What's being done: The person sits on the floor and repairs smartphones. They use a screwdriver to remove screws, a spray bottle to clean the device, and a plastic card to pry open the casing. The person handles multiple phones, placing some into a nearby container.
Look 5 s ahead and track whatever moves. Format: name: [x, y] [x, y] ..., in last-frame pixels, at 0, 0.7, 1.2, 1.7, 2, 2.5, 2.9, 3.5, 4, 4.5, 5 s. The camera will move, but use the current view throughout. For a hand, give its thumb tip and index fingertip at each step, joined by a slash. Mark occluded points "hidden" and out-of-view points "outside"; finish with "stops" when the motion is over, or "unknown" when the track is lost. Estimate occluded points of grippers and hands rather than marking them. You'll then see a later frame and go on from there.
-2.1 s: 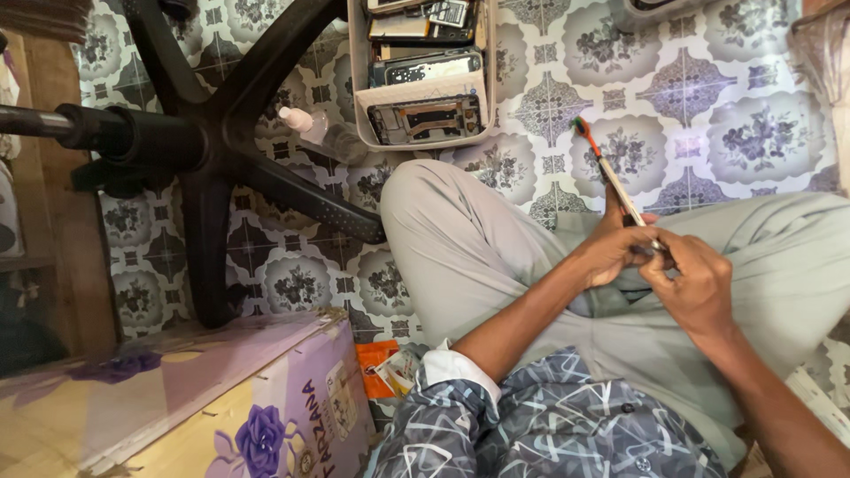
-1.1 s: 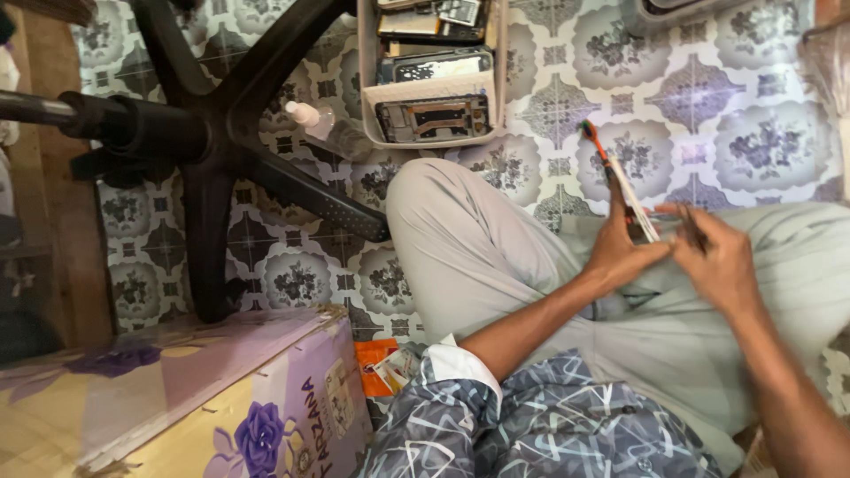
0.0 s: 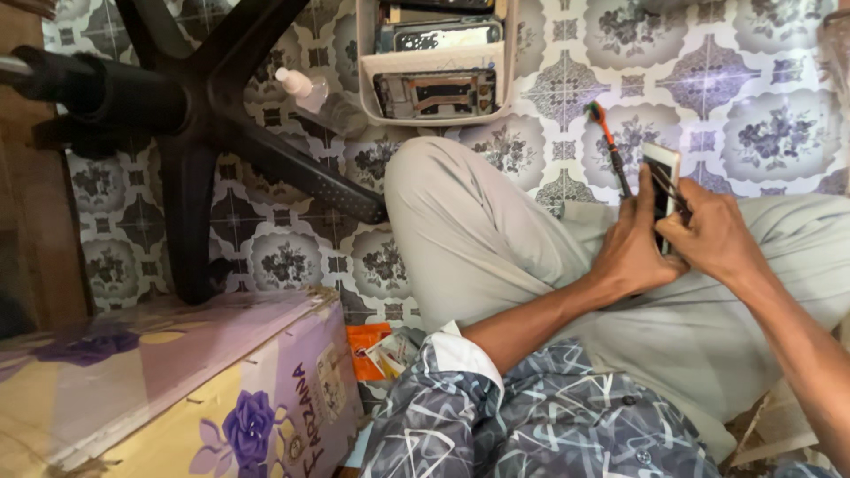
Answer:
white smartphone body with orange flex cables: [660, 193] [668, 197] [677, 212] [681, 216] [686, 215] [681, 213] [674, 206] [677, 207] [696, 206] [706, 228] [705, 230]
beige phone back cover: hidden hidden hidden hidden hidden hidden [683, 205] [691, 210] [711, 206] [725, 197] [739, 190]
metal tweezers: [671, 190] [686, 184] [721, 178] [733, 170] [729, 155] [723, 165] [708, 185] [704, 197] [728, 189] [742, 183] [747, 194]
left hand: [685, 258]/[633, 164] [687, 248]/[637, 156] [700, 259]/[659, 169] [679, 263]/[668, 181] [684, 264]/[669, 181] [682, 257]/[664, 179] [678, 243]/[670, 165] [674, 244]/[675, 175] [688, 252]/[683, 173] [694, 277]/[706, 177] [685, 280]/[686, 174]
right hand: [664, 221]/[677, 209] [675, 214]/[686, 205] [702, 199]/[698, 162] [717, 196]/[707, 165] [725, 185]/[709, 160] [704, 193]/[710, 162] [694, 213]/[692, 164] [678, 227]/[691, 184] [698, 225]/[716, 164] [749, 223]/[724, 173] [741, 224]/[734, 177]

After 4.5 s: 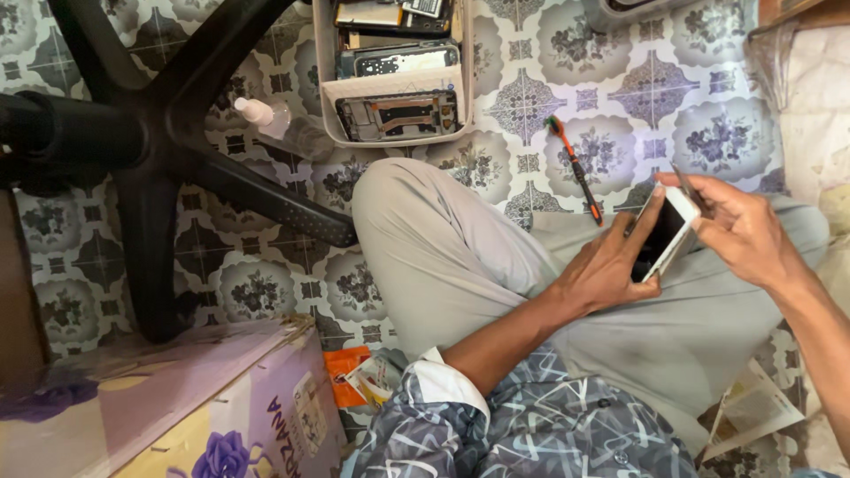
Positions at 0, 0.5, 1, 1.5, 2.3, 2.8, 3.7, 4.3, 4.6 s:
white smartphone body with orange flex cables: [663, 235] [661, 237] [654, 181] [629, 158] [601, 144] [600, 140] [597, 133] [553, 106] [553, 112]
beige phone back cover: [678, 206] [694, 197] [708, 188] [709, 176] [680, 166] [678, 157] [676, 139] stops
metal tweezers: [691, 191] [696, 200] [760, 118] [759, 104] [730, 92] [714, 101] [682, 118] [696, 123] [696, 123]
orange and black toothbrush: [575, 167] [575, 167] [575, 167] [575, 167] [575, 167] [575, 167] [575, 167] [613, 155] [615, 156]
left hand: [656, 282]/[657, 188] [648, 286]/[638, 186] [659, 213]/[664, 171] [635, 166]/[637, 164] [579, 154]/[582, 151] [573, 150]/[582, 152] [596, 133]/[598, 131] [557, 104]/[553, 101] [548, 110]/[547, 110]
right hand: [701, 229]/[674, 183] [693, 230]/[682, 186] [728, 163]/[716, 135] [704, 150]/[698, 131] [691, 141]/[688, 126] [719, 112]/[696, 107] [652, 142]/[642, 147] [606, 171]/[624, 164] [607, 173]/[614, 169]

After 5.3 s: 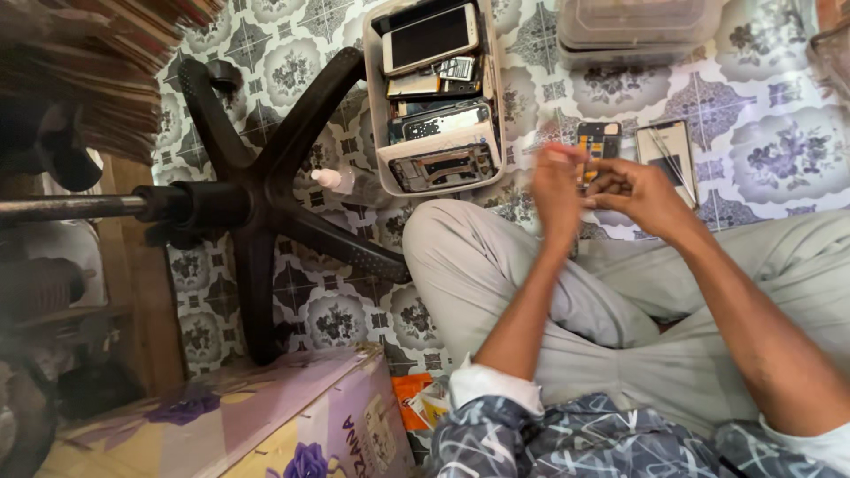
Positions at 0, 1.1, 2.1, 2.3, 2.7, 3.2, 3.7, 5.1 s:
orange and black toothbrush: [574, 179] [619, 145] [580, 192] [583, 198] [590, 186] [588, 187] stops
clear spray bottle: [351, 183] [621, 192] [682, 193] [680, 196] [680, 194] [678, 191] [681, 188] [673, 178]
left hand: [561, 149]/[576, 148] [626, 187]/[597, 133] [604, 179]/[617, 168] [601, 182]/[623, 184] [620, 199]/[615, 179] [624, 200]/[615, 181] [628, 201]/[622, 182] [629, 200]/[623, 182]
right hand: [598, 202]/[592, 173] [610, 227]/[610, 138] [659, 201]/[681, 108] [655, 199]/[648, 120] [648, 196]/[639, 122] [655, 191]/[637, 131] [655, 189]/[635, 133] [654, 190]/[633, 139]

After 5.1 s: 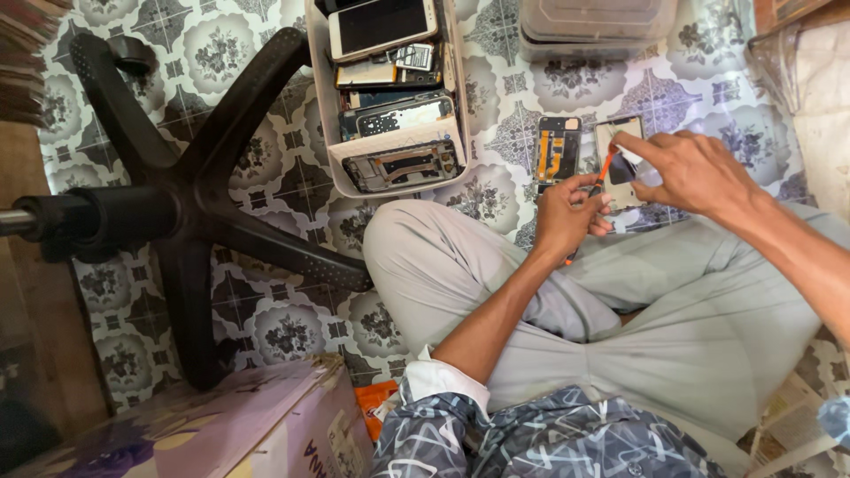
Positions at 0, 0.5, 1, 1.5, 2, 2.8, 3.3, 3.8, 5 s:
white smartphone body with orange flex cables: [558, 154] [558, 154] [558, 154] [558, 154] [558, 154] [565, 152] [562, 141] [559, 137] [579, 154]
orange and black toothbrush: [596, 189] [583, 187] [584, 189] [581, 189] [588, 192] [629, 179] [610, 211] [632, 205] [627, 181]
clear spray bottle: [660, 175] [724, 65] [713, 75] [705, 88] stops
left hand: [608, 196]/[601, 178] [594, 191]/[587, 173] [594, 191]/[585, 175] [592, 192]/[582, 176] [597, 198]/[585, 189] [569, 163]/[559, 153] [518, 132]/[583, 105] [518, 131]/[583, 109] [540, 141]/[598, 118]
right hand: [635, 187]/[616, 135] [698, 81]/[756, 25] [680, 92]/[740, 42] [677, 112]/[793, 41] [600, 197]/[584, 190] [633, 203]/[623, 188] [626, 238]/[629, 215] [629, 239]/[631, 217] [632, 206]/[629, 202]

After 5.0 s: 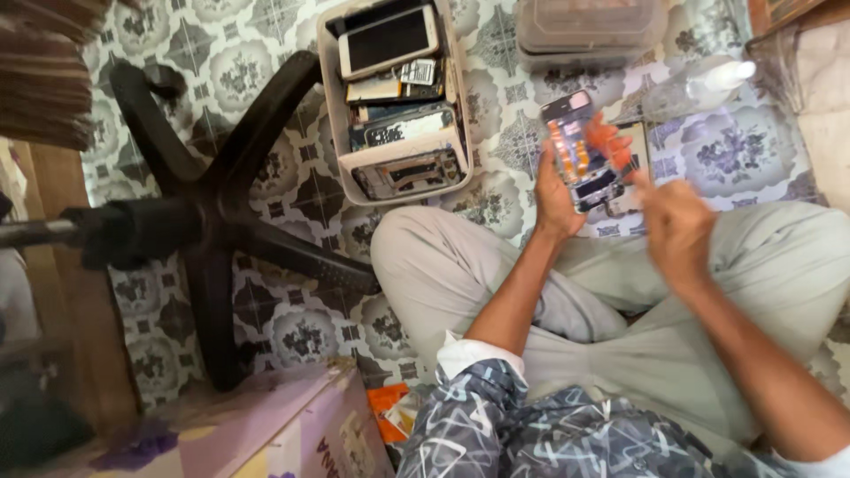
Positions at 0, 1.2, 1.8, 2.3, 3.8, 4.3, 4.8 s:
white smartphone body with orange flex cables: [582, 151] [604, 150] [607, 154] [594, 138] [587, 148] [601, 155] [610, 158]
orange and black toothbrush: [630, 175] [640, 147] [649, 133] [618, 214] [629, 150] [640, 155] [643, 148]
left hand: [543, 139]/[600, 116] [568, 137]/[622, 141] [574, 137]/[608, 136] [560, 131]/[614, 133] [545, 136]/[588, 124] [562, 139]/[613, 129] [568, 141]/[607, 133]
right hand: [635, 200]/[631, 196] [649, 171]/[649, 153] [655, 177]/[645, 175] [632, 240]/[628, 221] [642, 179]/[643, 159] [653, 182]/[656, 158] [650, 181]/[656, 159]

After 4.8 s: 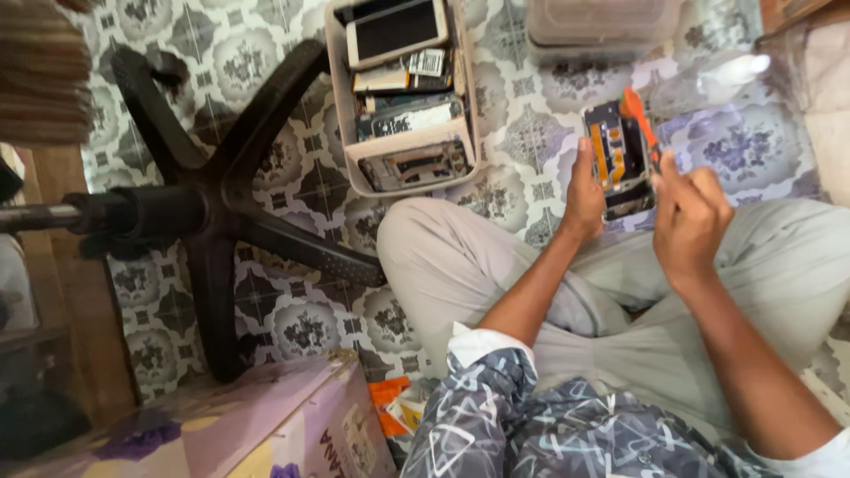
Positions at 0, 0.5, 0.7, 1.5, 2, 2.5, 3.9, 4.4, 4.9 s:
white smartphone body with orange flex cables: [619, 159] [611, 158] [614, 160] [617, 161] [622, 157] [604, 149] [600, 148] [612, 158] [615, 160]
orange and black toothbrush: [653, 150] [607, 178] [614, 171] [626, 148] [638, 153] [624, 203] [654, 188] [636, 188] [624, 192]
left hand: [578, 142]/[616, 135] [576, 144]/[637, 149] [576, 141]/[638, 151] [559, 143]/[627, 143] [557, 147]/[636, 141] [561, 137]/[626, 133] [560, 133]/[614, 112] [578, 136]/[636, 134] [575, 144]/[628, 135]
right hand: [659, 184]/[667, 161] [636, 193]/[634, 178] [641, 191]/[634, 176] [641, 181]/[642, 156] [649, 188]/[650, 167] [640, 238]/[639, 215] [667, 216]/[670, 193] [659, 205]/[655, 181] [656, 202]/[650, 188]

